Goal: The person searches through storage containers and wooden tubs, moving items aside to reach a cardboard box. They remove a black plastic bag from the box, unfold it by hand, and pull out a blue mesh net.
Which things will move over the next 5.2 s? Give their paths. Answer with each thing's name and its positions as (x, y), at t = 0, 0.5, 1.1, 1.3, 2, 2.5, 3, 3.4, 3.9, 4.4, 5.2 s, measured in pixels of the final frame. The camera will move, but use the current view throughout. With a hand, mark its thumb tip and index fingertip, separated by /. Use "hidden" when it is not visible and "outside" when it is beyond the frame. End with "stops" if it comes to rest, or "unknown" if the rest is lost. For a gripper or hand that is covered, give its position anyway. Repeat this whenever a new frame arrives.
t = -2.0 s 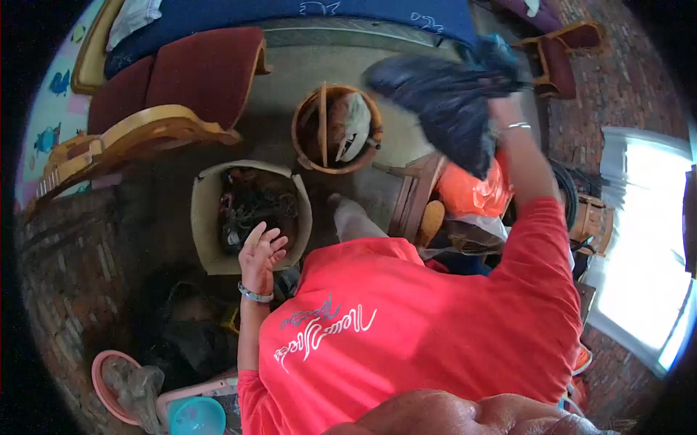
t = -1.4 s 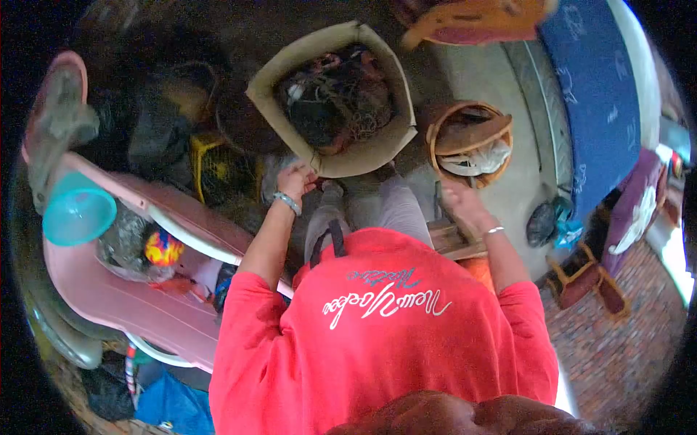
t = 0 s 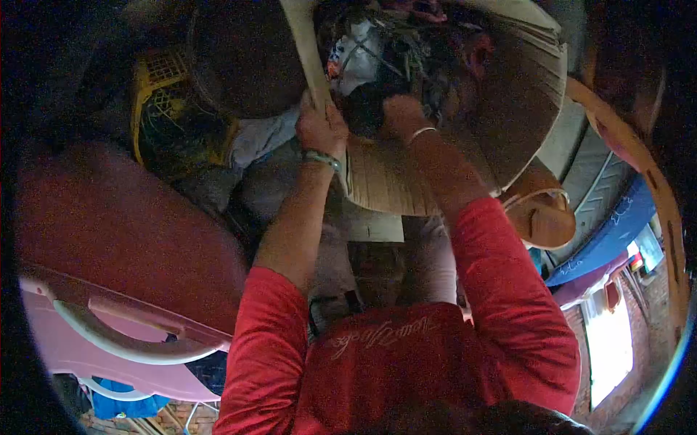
crumpled black plastic bag: (370, 105) (447, 161) (548, 387) outside outside hidden hidden hidden hidden outside outside
thin silvery strip: hidden (435, 108) (566, 279) (522, 379) hidden hidden hidden hidden hidden hidden hidden
left hand: (330, 103)/(319, 88) (331, 105)/(311, 90) (459, 305)/(462, 251) (367, 358)/(364, 313) outside unknown
right hand: (389, 113)/(393, 110) (493, 191)/(486, 173) (626, 272)/(627, 229) (596, 305)/(596, 247) outside outside outside outside outside outside (575, 357)/(578, 350)

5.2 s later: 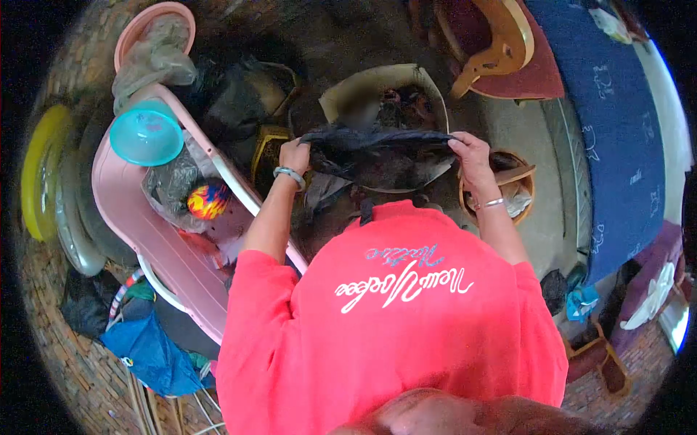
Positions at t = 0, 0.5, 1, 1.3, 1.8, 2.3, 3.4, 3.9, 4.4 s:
crumpled black plastic bag: (376, 154) (377, 174) (376, 177) (379, 164) (355, 162) (354, 165) (364, 131) (389, 149) (415, 172)
blue mesh net: hidden hidden hidden hidden hidden hidden (466, 167) (478, 177) (500, 215)
left hand: (306, 144)/(307, 139) (340, 182)/(342, 163) (324, 163)/(332, 152) (346, 174)/(353, 166) (312, 140)/(321, 115) (264, 150)/(314, 111) (283, 116)/(307, 111) (327, 121)/(348, 124) (458, 172)/(463, 184)
right hand: (450, 143)/(447, 139) (418, 167)/(411, 161) (470, 166)/(462, 164) (463, 163)/(465, 156) (381, 201)/(383, 195) (358, 173)/(360, 164) (484, 181)/(475, 163) (492, 191)/(479, 180) (520, 244)/(495, 223)

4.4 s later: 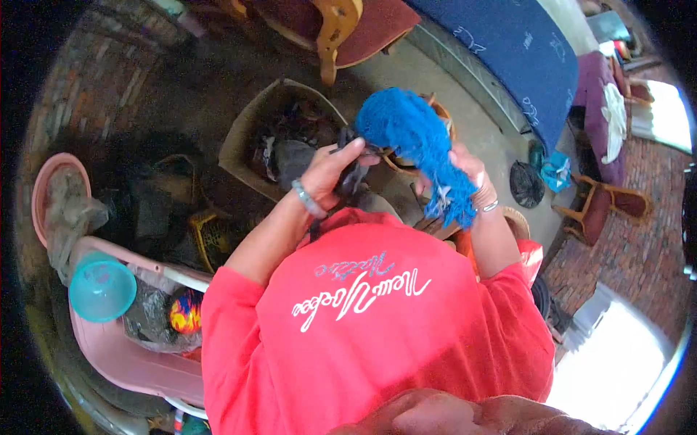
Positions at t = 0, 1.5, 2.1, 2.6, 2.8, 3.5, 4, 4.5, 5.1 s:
crumpled black plastic bag: (321, 165) (432, 124) (475, 128) (534, 133) (545, 131) (513, 106) (496, 101) (510, 95) (525, 157)
blue mesh net: (419, 147) (520, 118) (529, 128) (500, 167) (510, 173) (481, 156) (495, 167) (523, 171) (543, 212)
left hand: (357, 139)/(370, 146) (438, 67)/(435, 54) (477, 66)/(472, 51) (547, 62)/(547, 64) (558, 58)/(561, 59) (538, 5)/(534, 7) (483, 14)/(471, 2) (509, 126)/(523, 114) (480, 181)/(480, 177)
right hand: (453, 157)/(420, 157) (560, 145)/(559, 139) (564, 144)/(561, 137) (496, 142)/(504, 131) (516, 153)/(519, 152) (498, 135)/(495, 129) (506, 131)/(502, 142) (533, 144)/(528, 153) (555, 187)/(548, 180)

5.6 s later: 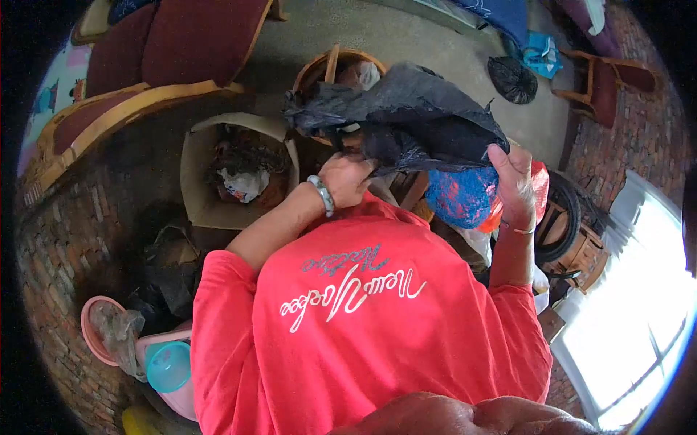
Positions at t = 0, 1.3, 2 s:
crumpled black plastic bag: (408, 120) (464, 131) (463, 151)
blue mesh net: (462, 196) (477, 225) (487, 231)
left hand: (365, 182)/(375, 164) (410, 177)/(430, 165) (393, 112)/(413, 72)
right hand: (493, 147)/(480, 136) (534, 197)/(525, 190) (502, 200)/(498, 197)

